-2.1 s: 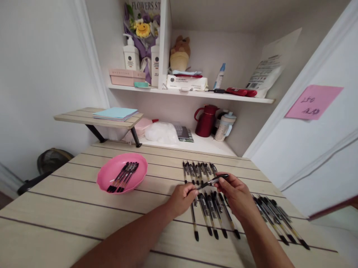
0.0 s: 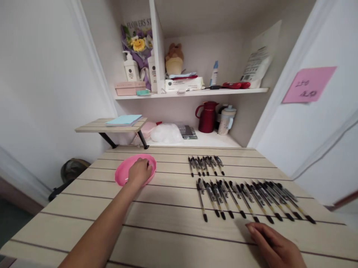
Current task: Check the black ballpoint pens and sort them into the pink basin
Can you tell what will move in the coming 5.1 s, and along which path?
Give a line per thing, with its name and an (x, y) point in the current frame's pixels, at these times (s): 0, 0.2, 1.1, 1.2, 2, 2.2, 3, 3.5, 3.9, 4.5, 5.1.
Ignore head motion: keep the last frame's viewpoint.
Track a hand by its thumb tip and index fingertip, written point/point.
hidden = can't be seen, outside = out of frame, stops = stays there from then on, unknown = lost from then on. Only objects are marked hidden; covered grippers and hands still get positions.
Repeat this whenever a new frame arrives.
black ballpoint pen: (219, 165) (219, 165) (200, 161) (193, 167) (192, 170) (201, 172) (210, 178) stops
left hand: (152, 166)/(150, 167) (176, 168)/(178, 169) (198, 172)/(200, 172) (198, 171)/(201, 172) (196, 170)/(198, 173) (203, 177)/(207, 179) (207, 184)/(212, 185) stops

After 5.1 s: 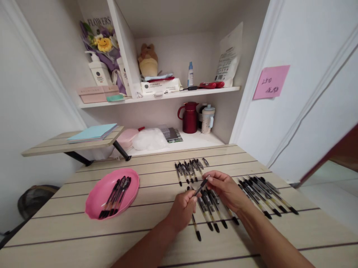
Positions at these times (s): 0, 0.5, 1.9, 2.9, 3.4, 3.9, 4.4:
black ballpoint pen: (198, 190) (198, 190) (197, 190) (191, 183) (196, 185) (196, 189) (194, 189)
black pen cap: (205, 162) (205, 162) (205, 162) (209, 159) (215, 171) (205, 177) (203, 182)
small silver pen tip: (208, 178) hidden hidden (199, 171) hidden hidden hidden
left hand: (197, 199)/(202, 198) (197, 199)/(202, 198) (195, 198)/(200, 200) (189, 192)/(194, 193) (191, 196)/(196, 197) stops
right hand: (208, 178)/(205, 177) (207, 179)/(206, 178) (206, 179)/(204, 178) (208, 163)/(209, 163) (212, 171)/(212, 168) (203, 179)/(202, 177) (199, 183)/(199, 183)

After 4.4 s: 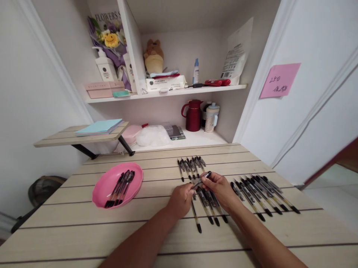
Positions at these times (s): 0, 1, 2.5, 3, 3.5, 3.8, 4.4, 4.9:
black ballpoint pen: (196, 184) (125, 178) hidden hidden hidden hidden hidden hidden
black pen cap: (205, 177) (128, 171) hidden hidden hidden hidden hidden hidden
black ballpoint pen: (202, 164) (202, 164) (202, 162) (175, 176) (176, 176) (180, 179) (194, 179) (194, 180)
left hand: (195, 191)/(199, 194) (125, 184)/(125, 189) (186, 181)/(188, 184) (178, 174)/(179, 178) (178, 174)/(179, 177) (182, 176)/(184, 179) (192, 186)/(196, 189) (192, 186)/(195, 190)
right hand: (202, 178)/(201, 178) (208, 177)/(205, 176) (205, 169)/(205, 172) (196, 170)/(198, 171) (207, 165)/(206, 160) (212, 166)/(211, 165) (207, 167)/(206, 164) (201, 171)/(202, 167)

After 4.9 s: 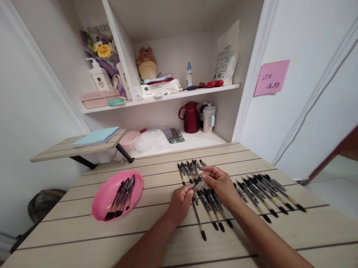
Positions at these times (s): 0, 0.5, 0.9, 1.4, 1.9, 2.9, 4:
black pen cap: (203, 163) (203, 163) (203, 163) (203, 163) (203, 163) (203, 163) (213, 163)
right hand: (201, 176)/(202, 170) (201, 176)/(201, 180) (202, 175)/(204, 180) (203, 175)/(203, 177) (203, 177)/(202, 178) (202, 177)/(199, 178) (210, 166)/(210, 167)

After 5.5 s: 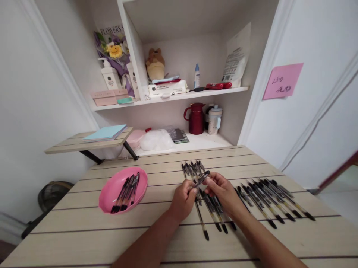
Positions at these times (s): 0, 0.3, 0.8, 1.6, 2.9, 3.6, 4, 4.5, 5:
black ballpoint pen: (197, 184) (179, 171) (130, 187) (132, 183) hidden hidden hidden hidden hidden
black pen cap: (204, 176) (187, 164) (134, 180) hidden hidden hidden hidden hidden hidden
black ballpoint pen: hidden hidden hidden hidden (178, 177) (183, 184) (195, 184) stops
small silver pen tip: hidden hidden hidden hidden hidden hidden (210, 171) (206, 175) (205, 176)
left hand: (195, 191)/(197, 190) (175, 176)/(177, 176) (131, 193)/(129, 195) (134, 193)/(130, 177) (180, 179)/(183, 181) (184, 181)/(184, 185) (193, 191)/(194, 195) stops
right hand: (206, 179)/(206, 180) (210, 179)/(207, 179) (208, 181)/(206, 183) (212, 178)/(210, 179) (191, 189)/(191, 192) (209, 169)/(207, 165) (212, 170)/(211, 169) (206, 176)/(205, 173) (204, 176)/(205, 179)

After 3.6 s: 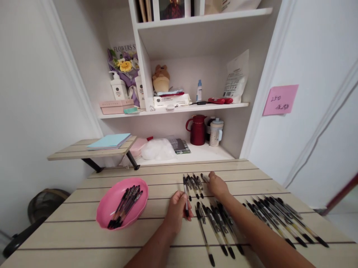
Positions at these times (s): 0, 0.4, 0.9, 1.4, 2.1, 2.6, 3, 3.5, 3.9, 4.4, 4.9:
black ballpoint pen: (186, 199) (200, 199) (201, 200) (201, 201) (195, 182) (196, 183) (197, 183) (198, 182) (197, 183) (188, 181) (193, 183)
black pen cap: (204, 178) (204, 178) (204, 178) (204, 178) (204, 178) (204, 178) (204, 178) (204, 178) (204, 178) (204, 178) (208, 168)
small silver pen tip: hidden (215, 186) (211, 191) (209, 191) (202, 171) (203, 171) (203, 172) (204, 172) (198, 171) (191, 170) (199, 175)
left hand: (188, 196)/(187, 200) (197, 207)/(198, 211) (198, 207)/(200, 212) (198, 208)/(198, 212) (194, 189)/(194, 191) (197, 189)/(195, 190) (197, 188)/(195, 191) (197, 189)/(195, 191) (197, 188)/(195, 191) (189, 188)/(189, 192) (192, 191)/(192, 195)
right hand: (212, 183)/(210, 178) (217, 185)/(215, 184) (211, 191)/(210, 188) (209, 192)/(209, 194) (204, 171)/(198, 169) (203, 171)/(200, 171) (204, 171)/(202, 173) (205, 171)/(200, 171) (203, 173)/(201, 173) (208, 167)/(208, 168) (206, 169)/(207, 171)

